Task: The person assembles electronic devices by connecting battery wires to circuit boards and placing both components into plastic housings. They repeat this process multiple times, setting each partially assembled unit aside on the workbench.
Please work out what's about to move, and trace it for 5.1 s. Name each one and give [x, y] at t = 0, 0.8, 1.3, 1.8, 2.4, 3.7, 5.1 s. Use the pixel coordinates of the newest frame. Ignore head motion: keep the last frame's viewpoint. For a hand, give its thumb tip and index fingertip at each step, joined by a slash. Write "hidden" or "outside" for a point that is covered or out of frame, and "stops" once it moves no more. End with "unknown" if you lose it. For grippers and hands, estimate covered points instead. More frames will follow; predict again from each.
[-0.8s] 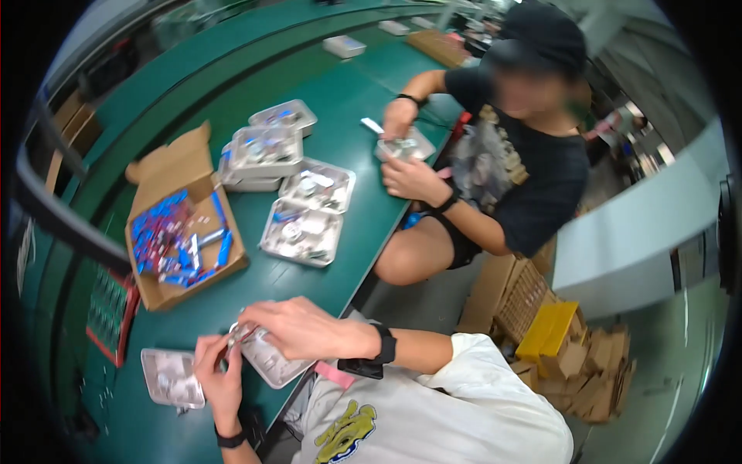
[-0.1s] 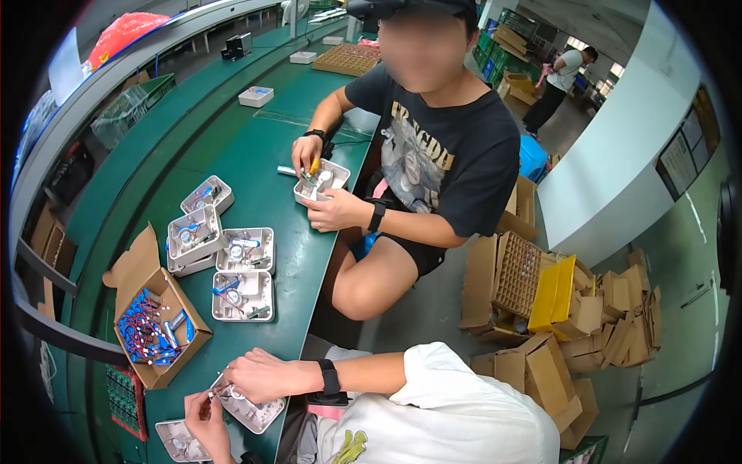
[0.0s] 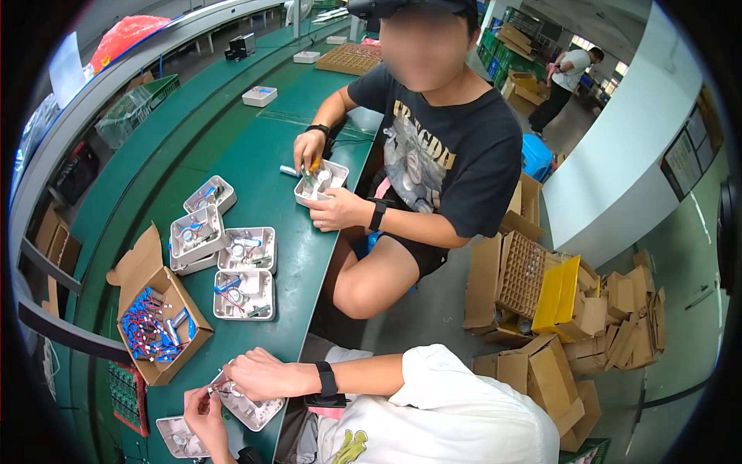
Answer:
white plastic housing with speaker: [252, 403] [252, 403] [252, 403] [252, 403] [249, 397] [254, 285] hidden
white plastic housing with speaker: [183, 437] [183, 437] [183, 437] [183, 437] [183, 437] [183, 437] [240, 405]
small green circuit board: [210, 392] [211, 397] [213, 400] [243, 418] [254, 409] hidden hidden
blue battery with red wires: hidden hidden hidden [227, 380] [235, 385] [248, 274] hidden
left hand: [215, 397]/[210, 389] [214, 408]/[212, 404] [230, 404]/[222, 396] [245, 414]/[242, 413] [266, 417]/[262, 418] [215, 463]/outside [250, 405]/[239, 410]
right hand: [244, 383]/[240, 375] [232, 393]/[231, 388] [238, 381]/[229, 377] [283, 401]/[243, 376] [293, 414]/[251, 388] [282, 307]/[274, 288] [210, 383]/[198, 372]

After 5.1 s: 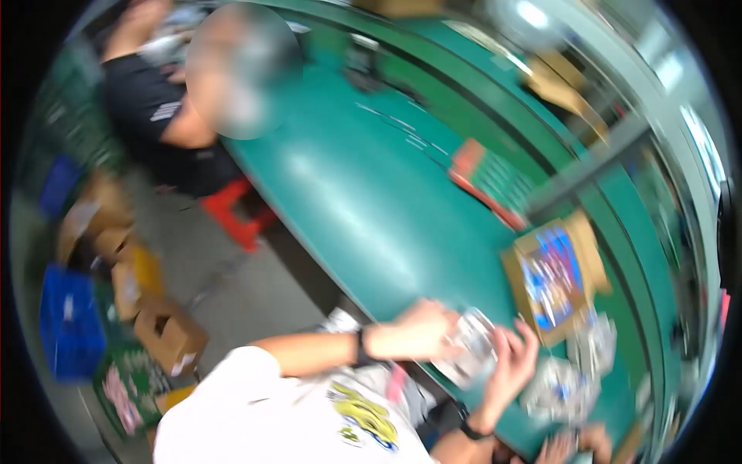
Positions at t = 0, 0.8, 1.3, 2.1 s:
small green circuit board: hidden [446, 336] [453, 321] [459, 329]
left hand: [458, 351]/[454, 328] [434, 342]/[448, 329] [440, 330]/[446, 318] [450, 334]/[465, 322]
right hand: [503, 336]/[515, 326] [518, 354]/[517, 347] [501, 354]/[502, 351] [466, 338]/[471, 336]

